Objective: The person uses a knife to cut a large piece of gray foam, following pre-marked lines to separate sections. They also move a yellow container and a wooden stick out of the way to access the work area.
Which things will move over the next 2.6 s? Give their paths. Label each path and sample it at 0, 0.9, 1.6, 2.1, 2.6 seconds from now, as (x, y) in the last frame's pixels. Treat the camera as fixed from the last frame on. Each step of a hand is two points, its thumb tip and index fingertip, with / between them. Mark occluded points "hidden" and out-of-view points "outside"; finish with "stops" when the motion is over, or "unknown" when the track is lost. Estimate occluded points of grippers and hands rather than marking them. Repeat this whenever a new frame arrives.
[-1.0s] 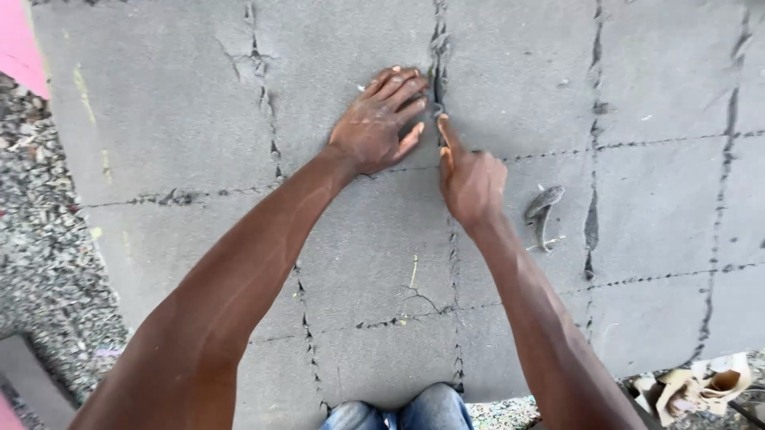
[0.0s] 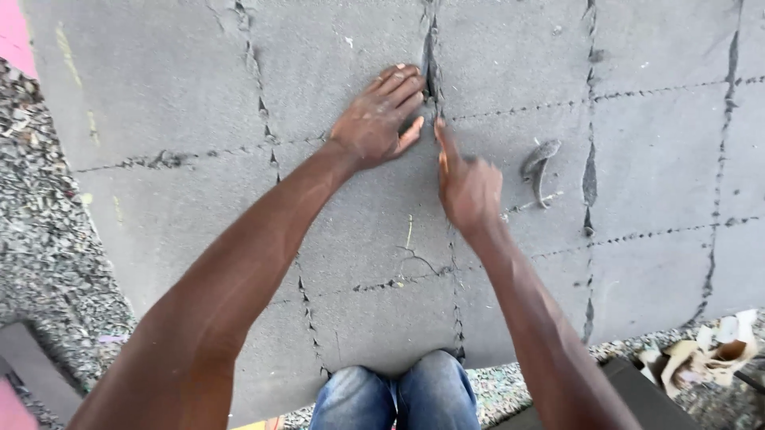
knife with orange handle: (435, 110) (446, 218) (455, 246) (459, 293) (444, 239)
left hand: (427, 125)/(427, 90) (429, 231)/(433, 195) unknown
right hand: (440, 161)/(443, 126) (450, 252)/(451, 219) (466, 278)/(458, 250) (469, 332)/(472, 299) (448, 262)/(450, 239)

